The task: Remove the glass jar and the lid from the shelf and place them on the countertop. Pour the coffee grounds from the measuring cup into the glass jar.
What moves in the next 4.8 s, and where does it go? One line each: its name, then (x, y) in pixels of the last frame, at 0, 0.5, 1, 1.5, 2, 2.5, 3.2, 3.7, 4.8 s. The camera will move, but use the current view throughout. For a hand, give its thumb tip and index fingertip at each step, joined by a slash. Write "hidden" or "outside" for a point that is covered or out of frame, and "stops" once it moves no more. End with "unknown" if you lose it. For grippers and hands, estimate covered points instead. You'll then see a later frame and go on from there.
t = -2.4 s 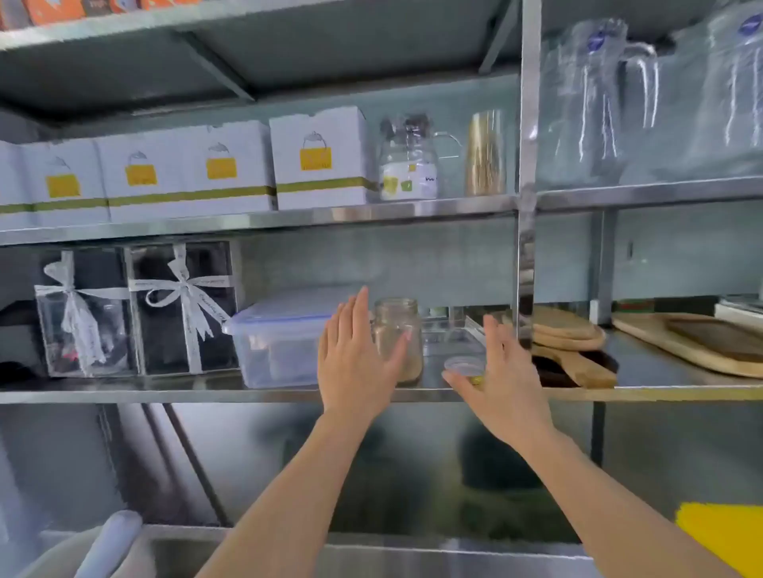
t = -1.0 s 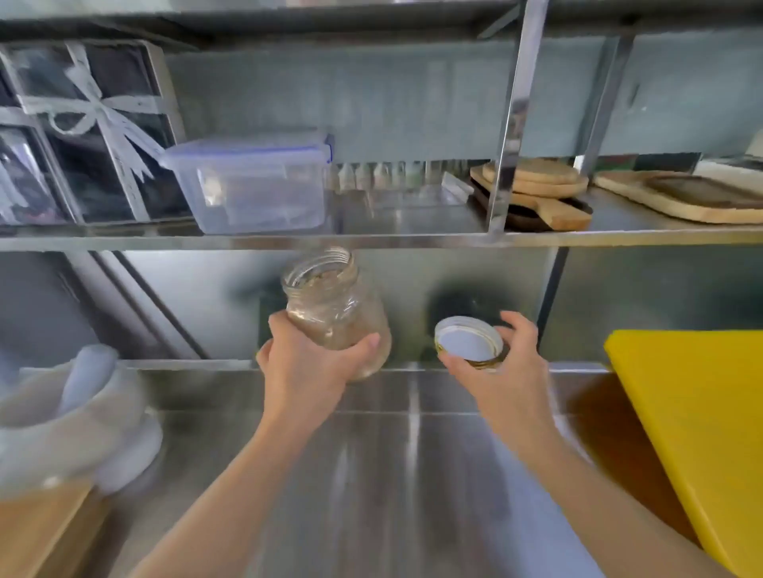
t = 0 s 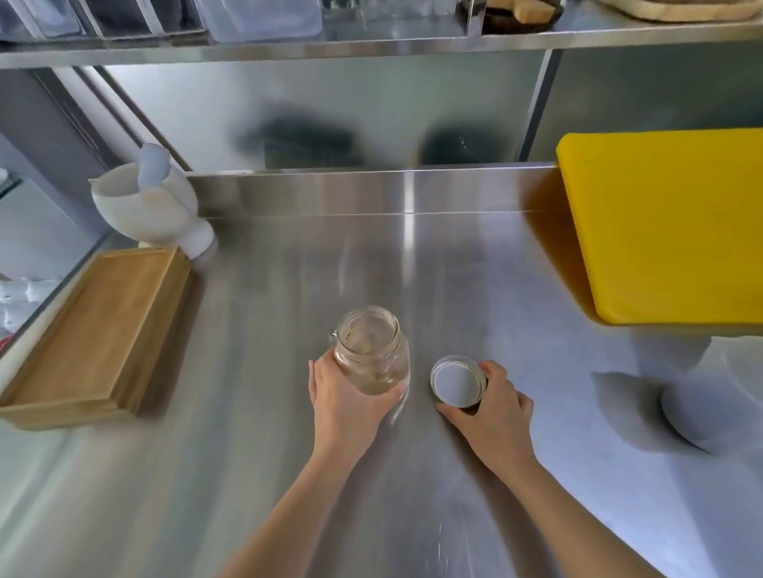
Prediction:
glass jar with handle: (372, 354) (366, 367) (371, 368) (362, 369) stops
small translucent plastic measuring cup: (721, 399) (721, 399) (721, 399) (721, 399) (721, 399) (719, 391) (585, 364) (570, 364) (473, 326)
left hand: (409, 381)/(352, 350) (379, 376)/(306, 344) (361, 380)/(339, 339) (490, 348)/(436, 271) (761, 432)/(676, 333) outside/(759, 355) (662, 421)/(610, 339) (604, 440)/(548, 331) (444, 383)/(400, 299)
right hand: (437, 399)/(474, 364) (409, 410)/(443, 351) (360, 409)/(383, 341) (478, 384)/(514, 319) outside outside (674, 343)/(660, 368) (614, 361)/(633, 371) (524, 267)/(511, 315)

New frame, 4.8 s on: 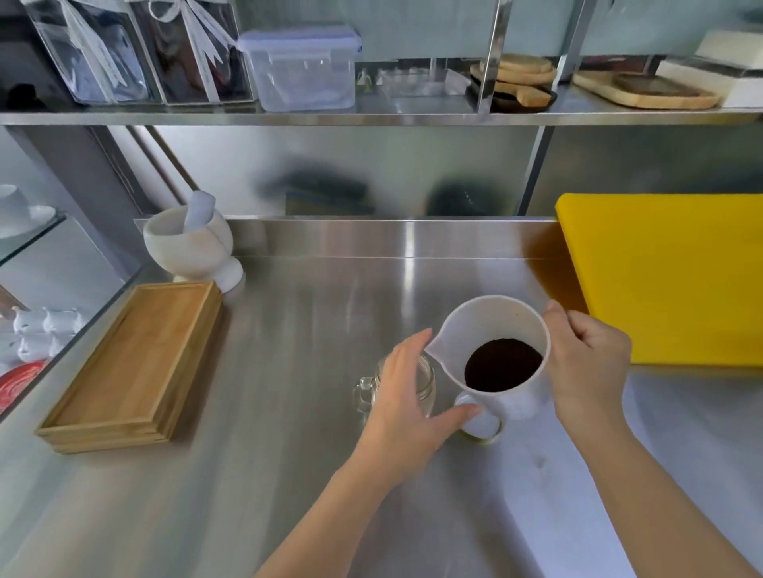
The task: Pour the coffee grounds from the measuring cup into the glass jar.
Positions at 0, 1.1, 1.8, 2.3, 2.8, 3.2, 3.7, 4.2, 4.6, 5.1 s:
glass jar with handle: (393, 387) (404, 403) stops
small translucent plastic measuring cup: (495, 358) (451, 343) (444, 338) (434, 341) (429, 340) (426, 339) (424, 334) (421, 328) stops
left hand: (479, 404)/(439, 329) (370, 355)/(354, 388) stops
right hand: (544, 305)/(536, 344) (452, 279)/(475, 316) (424, 282)/(449, 298) (410, 281)/(438, 303) (399, 291)/(430, 308) (395, 294)/(426, 311) (388, 296)/(421, 318) (380, 304)/(418, 326) (386, 297)/(424, 319) (385, 302)/(422, 324)

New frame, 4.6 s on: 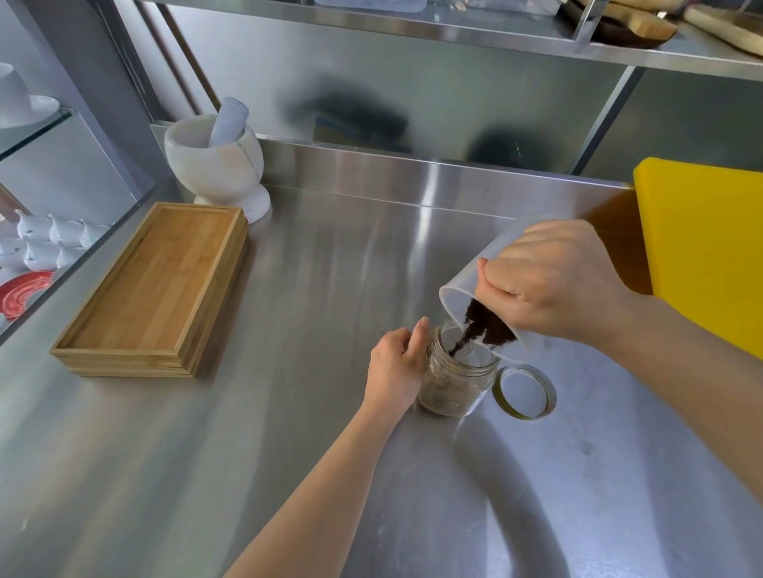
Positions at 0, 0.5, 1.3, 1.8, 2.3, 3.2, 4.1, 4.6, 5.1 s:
small translucent plastic measuring cup: (494, 293) (493, 290) (491, 290) (490, 288) (490, 283) (492, 278) stops
right hand: (478, 255)/(517, 287) (474, 260)/(513, 292) (473, 261)/(513, 294) (471, 264)/(511, 295) (470, 263)/(509, 292) (463, 276)/(504, 304) (469, 280)/(511, 307) (475, 276)/(515, 304) (470, 282)/(511, 308)

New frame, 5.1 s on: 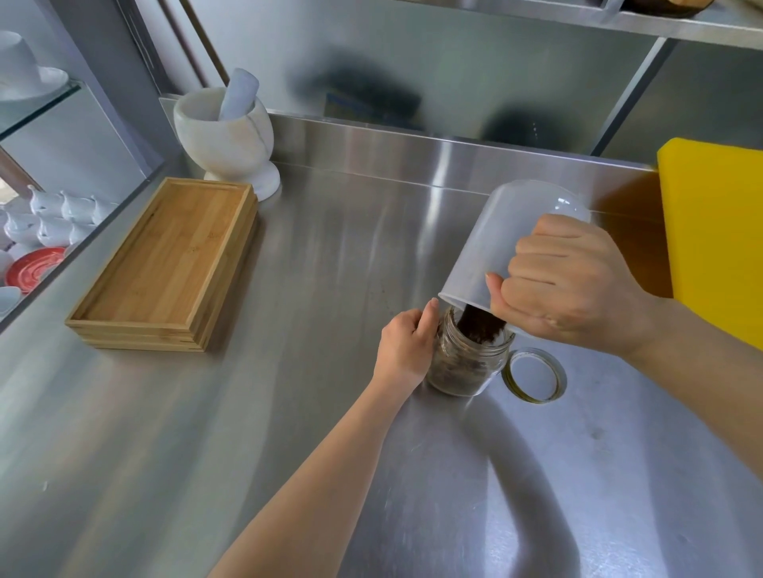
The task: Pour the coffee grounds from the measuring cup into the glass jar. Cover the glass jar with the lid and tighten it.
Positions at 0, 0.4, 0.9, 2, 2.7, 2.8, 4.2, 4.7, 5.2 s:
glass jar with handle: (470, 352) (469, 352) (469, 351) (467, 356) (465, 356) (465, 356) (513, 366) stops
small translucent plastic measuring cup: (513, 251) (511, 251) (514, 246) (512, 260) (518, 274) (518, 285) (682, 406) (743, 457) outside
left hand: (435, 299)/(415, 335) (434, 300)/(416, 335) (435, 299)/(415, 336) (434, 304)/(419, 336) (432, 300)/(416, 335) (433, 299)/(416, 334) (735, 396)/(698, 365) outside outside/(751, 325)
right hand: (486, 259)/(528, 287) (485, 264)/(527, 290) (488, 268)/(527, 292) (484, 298)/(523, 315) (529, 240)/(567, 289) (545, 240)/(576, 293) outside outside outside

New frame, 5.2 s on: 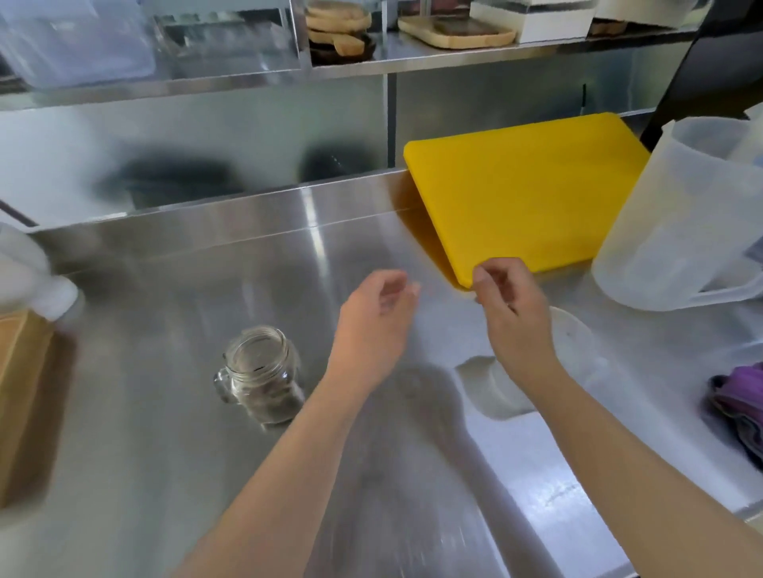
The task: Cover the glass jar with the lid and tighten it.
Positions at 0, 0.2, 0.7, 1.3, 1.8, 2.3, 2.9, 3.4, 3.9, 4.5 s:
glass jar with handle: (263, 375) (263, 375) (256, 377) (254, 364) (260, 368) (252, 365) (250, 360) (239, 360) (267, 364) (285, 363)
gold metal jar lid: (351, 369) (351, 369) (351, 369) (351, 369) (351, 369) (351, 369) (351, 369) (351, 369) (350, 367) (336, 287)
left hand: (416, 283)/(413, 274) (285, 276)/(290, 271) (214, 368)/(226, 390) (237, 370)/(248, 370) (241, 360)/(248, 361) (227, 367)/(243, 362) (221, 366)/(237, 360) (215, 370)/(215, 379) (243, 366)/(249, 368) (257, 365)/(275, 364)
right hand: (476, 270)/(474, 269) (344, 341)/(351, 314) (266, 408)/(272, 347) (272, 391)/(294, 314) (270, 422)/(267, 345) (274, 406)/(304, 313) (251, 441)/(285, 331) (274, 415)/(300, 335) (332, 384)/(344, 332) (317, 285)/(351, 279)

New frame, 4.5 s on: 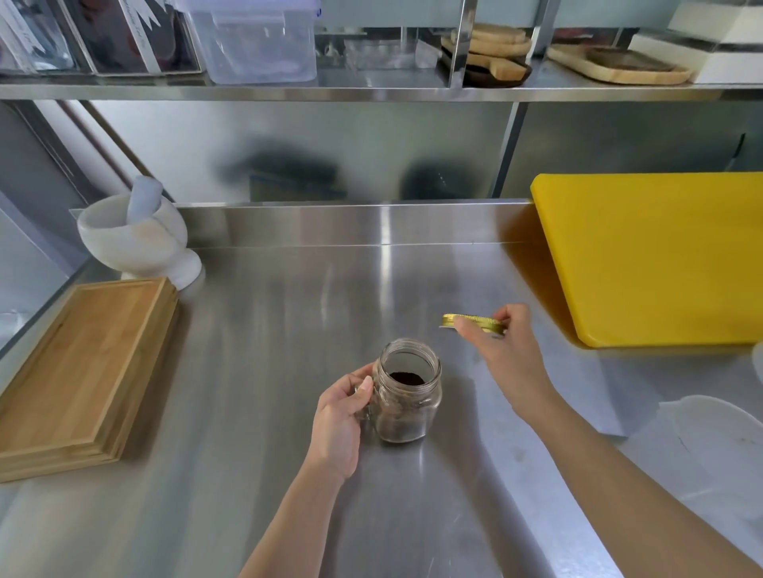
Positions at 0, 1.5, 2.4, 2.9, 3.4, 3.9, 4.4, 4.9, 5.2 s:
glass jar with handle: (405, 391) (409, 403) (417, 398) (412, 380) (423, 399) (417, 403) stops
gold metal jar lid: (473, 323) (409, 379) (418, 364) (393, 322) (407, 357) (408, 377) (407, 377) (406, 371) (401, 379)
left hand: (373, 384)/(387, 386) (387, 381)/(394, 374) (385, 374)/(398, 372) (379, 340)/(365, 368) (387, 368)/(389, 386) (391, 377)/(375, 407) (399, 378)/(385, 403) stops
right hand: (453, 317)/(487, 317) (417, 406)/(377, 348) (431, 398)/(391, 334) (420, 353)/(393, 298) (424, 387)/(395, 328) (409, 408)/(388, 345) (404, 404)/(399, 334) (431, 412)/(395, 345) (432, 417)/(386, 355)

